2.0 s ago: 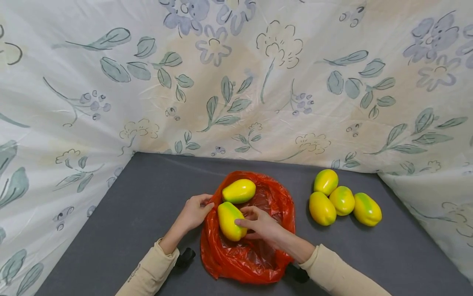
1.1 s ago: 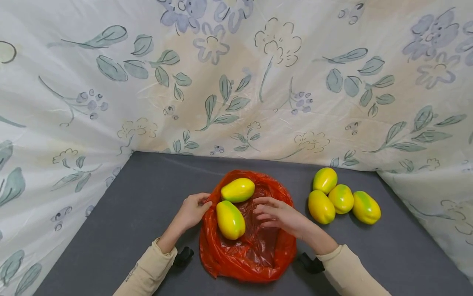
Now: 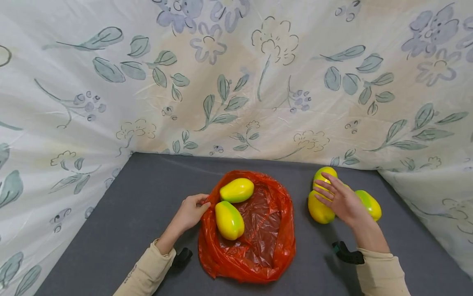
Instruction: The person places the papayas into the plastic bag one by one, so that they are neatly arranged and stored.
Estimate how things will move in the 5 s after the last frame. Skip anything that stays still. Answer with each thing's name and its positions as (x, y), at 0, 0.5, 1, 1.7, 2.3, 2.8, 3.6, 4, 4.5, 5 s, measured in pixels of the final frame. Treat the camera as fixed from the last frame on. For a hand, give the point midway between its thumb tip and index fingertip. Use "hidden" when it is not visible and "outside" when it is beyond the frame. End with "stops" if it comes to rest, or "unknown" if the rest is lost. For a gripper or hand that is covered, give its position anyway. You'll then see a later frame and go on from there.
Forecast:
right hand: (326, 176) (354, 176) (373, 176) (391, 179) (401, 185) (401, 189) (394, 195) (386, 195) (379, 196) (377, 197)

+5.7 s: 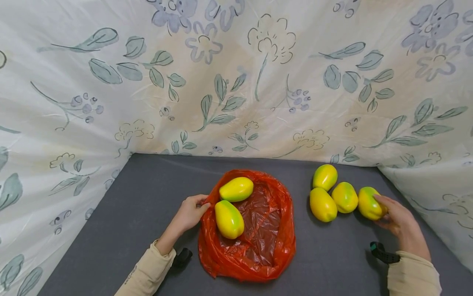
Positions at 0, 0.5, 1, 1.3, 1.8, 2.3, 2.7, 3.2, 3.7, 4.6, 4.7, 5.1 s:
yellow-green papaya: (372, 203) (379, 197) (368, 185) (360, 183) (350, 183) (340, 184) (325, 187) (320, 187) (305, 194) (278, 215) (277, 218) (268, 230)
right hand: (382, 194) (393, 191) (381, 178) (373, 175) (360, 173) (350, 174) (336, 177) (328, 177) (312, 184) (282, 204) (280, 206) (270, 216)

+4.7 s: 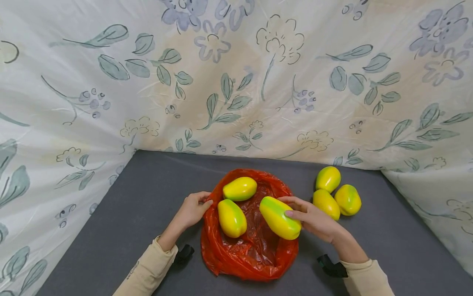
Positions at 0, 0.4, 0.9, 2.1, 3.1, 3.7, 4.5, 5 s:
yellow-green papaya: (280, 218) (271, 230) (266, 242) (251, 254) stops
right hand: (284, 206) (274, 216) (267, 227) (252, 244) (259, 236) (288, 205) (329, 183) (348, 180)

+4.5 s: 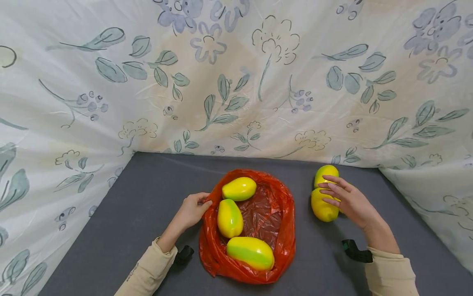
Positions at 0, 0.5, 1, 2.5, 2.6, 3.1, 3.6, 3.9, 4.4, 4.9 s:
yellow-green papaya: (345, 198) (345, 198) (345, 198) (345, 198) (345, 198) (345, 198) (346, 198) (347, 198) (352, 190) (352, 185)
right hand: (327, 182) (345, 178) (365, 174) (369, 186) (368, 187) (362, 190) (358, 191) (358, 191) (363, 185) (363, 179)

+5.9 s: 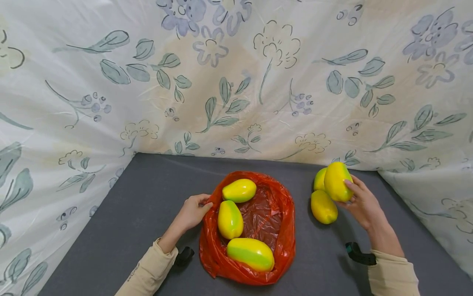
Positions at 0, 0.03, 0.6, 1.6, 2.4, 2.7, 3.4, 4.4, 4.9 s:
yellow-green papaya: (338, 182) (338, 182) (322, 183) (294, 193) (271, 210) (265, 215) (257, 220) stops
right hand: (348, 176) (348, 176) (333, 176) (302, 186) (276, 203) (270, 208) (260, 212) stops

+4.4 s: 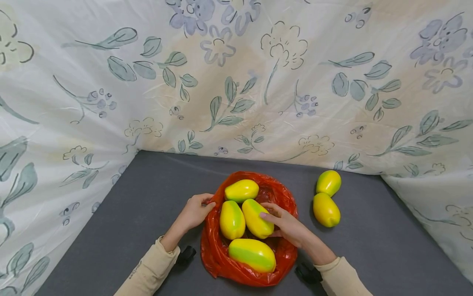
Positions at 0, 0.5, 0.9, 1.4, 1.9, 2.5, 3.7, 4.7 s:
right hand: (261, 210) (264, 211) (271, 207) (286, 196) (307, 185) (322, 180) (345, 181) (346, 187)

